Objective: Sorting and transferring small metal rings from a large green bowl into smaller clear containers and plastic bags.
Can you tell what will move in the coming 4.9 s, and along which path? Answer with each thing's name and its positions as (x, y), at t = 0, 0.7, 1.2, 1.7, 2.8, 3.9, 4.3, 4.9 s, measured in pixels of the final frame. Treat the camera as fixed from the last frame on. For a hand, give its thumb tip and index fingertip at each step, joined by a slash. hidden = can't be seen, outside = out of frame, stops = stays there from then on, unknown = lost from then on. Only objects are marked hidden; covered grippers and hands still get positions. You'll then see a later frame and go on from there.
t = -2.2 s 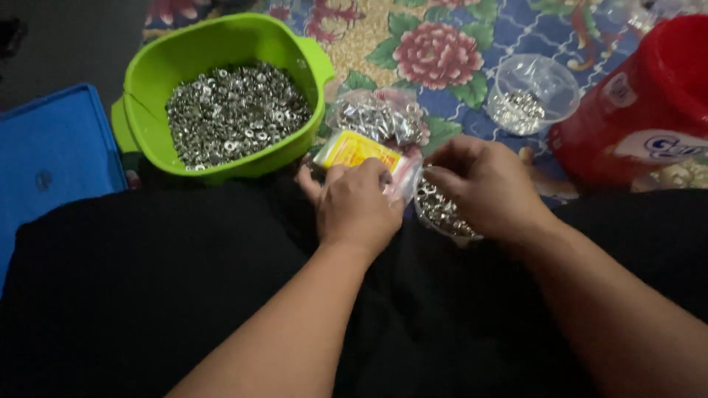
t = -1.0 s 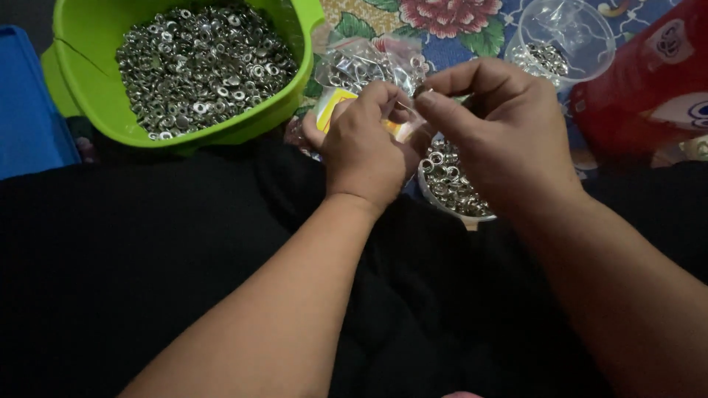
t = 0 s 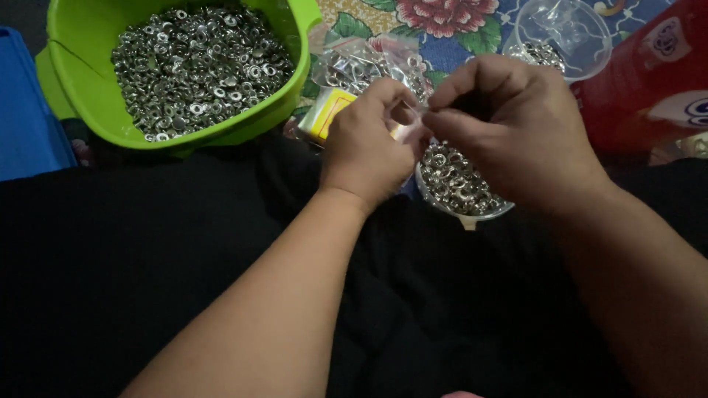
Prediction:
small clear zip bag: (409, 124) (407, 140) (406, 145) (408, 135) (407, 136) (410, 130) (397, 137) (412, 114)
left hand: (425, 134)/(409, 112) (414, 146)/(404, 135) (414, 152)/(404, 138) (415, 151)/(405, 132) (416, 147)/(406, 131) (417, 148)/(409, 126) (388, 60)/(418, 49) (394, 78)/(399, 76)
right hand: (432, 120)/(433, 111) (440, 187)/(440, 178) (438, 189)/(432, 177) (435, 123)/(421, 116) (433, 136)/(429, 122) (434, 119)/(421, 107) (416, 139)/(412, 133) (443, 119)/(443, 110)

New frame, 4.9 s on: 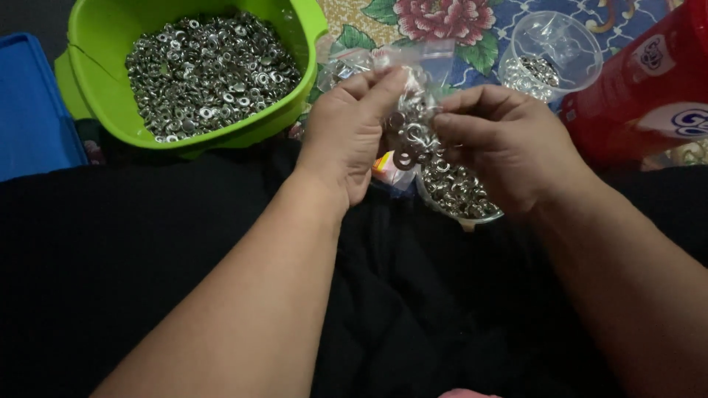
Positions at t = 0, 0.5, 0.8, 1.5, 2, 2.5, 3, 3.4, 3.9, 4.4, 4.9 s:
small clear zip bag: (414, 116) (418, 149) (430, 146) (452, 38) (485, 43) stops
yellow-labelled pack of zip bags: (387, 168) (387, 168) (387, 168) (387, 168) (387, 168) (386, 140) (375, 133) (377, 137) (400, 134) (411, 146) (414, 152)
left hand: (397, 79)/(402, 77) (422, 107)/(427, 110) (417, 115)/(422, 126) (383, 97)/(360, 65) (347, 147)/(347, 146) (385, 146)/(398, 123) (429, 125)/(446, 123) (381, 188)/(395, 110) (403, 165)/(388, 110) (407, 173)/(408, 100) (400, 170)/(413, 96)
right hand: (445, 122)/(445, 113) (450, 107)/(443, 108) (441, 113)/(435, 122) (510, 58)/(501, 59) (425, 192)/(423, 179) (431, 193)/(421, 179) (467, 147)/(467, 137) (448, 153)/(449, 138) (429, 159)/(438, 124) (446, 139)/(440, 137) (414, 155)/(424, 158)

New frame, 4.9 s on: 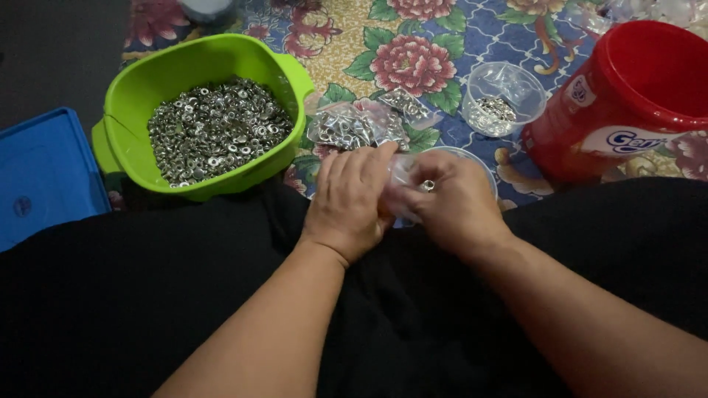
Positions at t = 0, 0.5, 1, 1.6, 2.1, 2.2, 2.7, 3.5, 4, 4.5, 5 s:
small clear zip bag: (400, 177) (390, 176) (378, 170) (413, 174) (406, 193) (409, 186) (410, 180) (411, 169) (429, 159) (423, 176) (424, 176)
yellow-labelled pack of zip bags: (383, 192) (369, 187) (350, 180) (322, 169) stops
left hand: (387, 206)/(391, 142) (365, 194)/(375, 136) (345, 183)/(340, 161) (406, 161)/(403, 158) (401, 180)/(389, 169) (402, 178)/(392, 169) (406, 200)/(402, 194) (421, 143)/(411, 163) (436, 152)/(422, 152) (421, 171)/(412, 167) (421, 181)/(416, 181)
right hand: (396, 192)/(405, 194) (401, 184)/(415, 188) (402, 163)/(428, 181) (440, 166)/(457, 145) (418, 175)/(423, 162) (419, 173)/(421, 163) (409, 207)/(402, 202) (409, 158)/(417, 155) (439, 146)/(438, 148) (420, 156)/(422, 168) (432, 180)/(424, 179)

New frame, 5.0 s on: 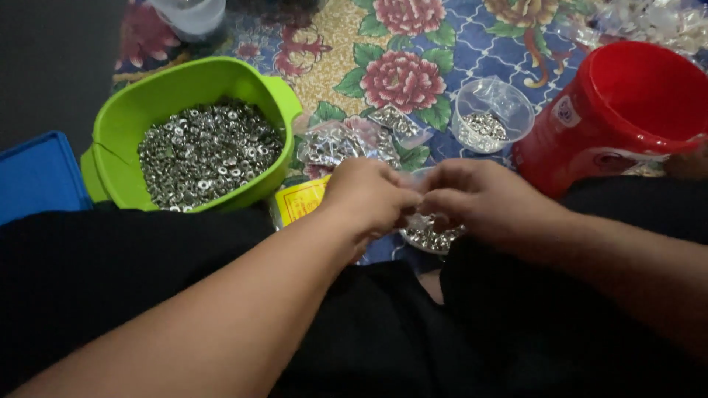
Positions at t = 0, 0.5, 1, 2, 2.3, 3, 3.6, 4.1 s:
small clear zip bag: (416, 199) (415, 185) (434, 191) (411, 168) (424, 202) (377, 163) (393, 172) (403, 169)
clear round tub of metal rings: (431, 227) (431, 227) (431, 227) (431, 227) (431, 227) (415, 219) (436, 181) (427, 197)
left hand: (414, 204)/(409, 204) (389, 191)/(388, 197) (452, 216)/(442, 151) (410, 187)/(369, 135) (434, 214)/(411, 176) (377, 176)/(368, 166) (387, 181)/(387, 177) (412, 190)/(400, 173)
right hand: (424, 203)/(417, 202) (419, 192)/(431, 194) (447, 174)/(435, 167) (437, 176)/(432, 170) (426, 192)/(415, 194) (402, 231)/(403, 204) (425, 194)/(426, 189) (407, 159)/(411, 142)

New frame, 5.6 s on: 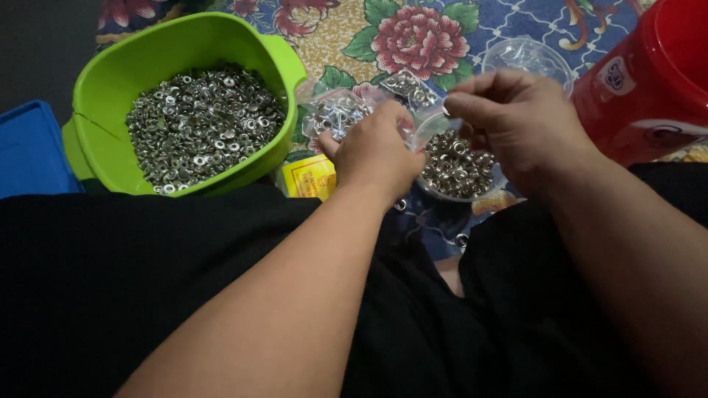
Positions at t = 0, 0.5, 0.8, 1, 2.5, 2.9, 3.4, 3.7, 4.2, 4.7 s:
small clear zip bag: (416, 133) (423, 132) (429, 90) (430, 88) (406, 123) (411, 127) (417, 131) (424, 132) (427, 128) (411, 127)
left hand: (419, 151)/(407, 131) (411, 140)/(415, 122) (399, 90)/(369, 75) (394, 84)/(388, 98) (405, 140)/(402, 107) (417, 144)/(404, 115) (413, 152)/(411, 115) (441, 154)/(419, 112) (428, 143)/(417, 100) (414, 136)/(401, 114)
right hand: (453, 101)/(455, 103) (414, 139)/(402, 143) (471, 76)/(475, 86) (477, 74)/(481, 84) (449, 172)/(445, 159) (447, 164)/(440, 154) (460, 114)/(463, 105) (440, 111)/(446, 102) (432, 113)/(427, 110) (454, 196)/(448, 191)

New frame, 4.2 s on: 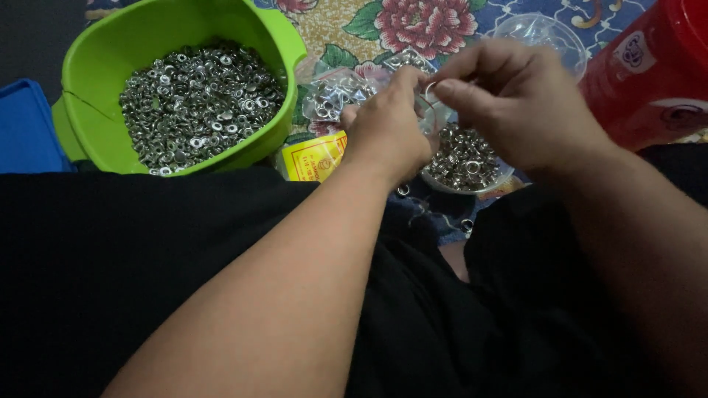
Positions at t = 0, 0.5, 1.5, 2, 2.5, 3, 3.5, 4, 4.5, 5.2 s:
small clear zip bag: (431, 113) (415, 112) (426, 109) (429, 127) (420, 105) (419, 97) (411, 103) (417, 105) (422, 108) (411, 108)
left hand: (432, 128)/(422, 83) (418, 121)/(405, 98) (418, 137)/(417, 98) (449, 161)/(424, 103) (412, 121)/(419, 95) (417, 115)/(421, 88) (406, 119)/(405, 91) (421, 128)/(417, 94) (420, 135)/(422, 98) (399, 128)/(410, 103)
right hand: (439, 94)/(434, 91) (457, 183)/(452, 179) (442, 100)/(433, 84) (435, 120)/(432, 119) (435, 183)/(432, 171) (439, 79)/(425, 56) (451, 176)/(441, 172) (438, 107)/(431, 99) (445, 97)/(441, 66) (453, 137)/(449, 124)

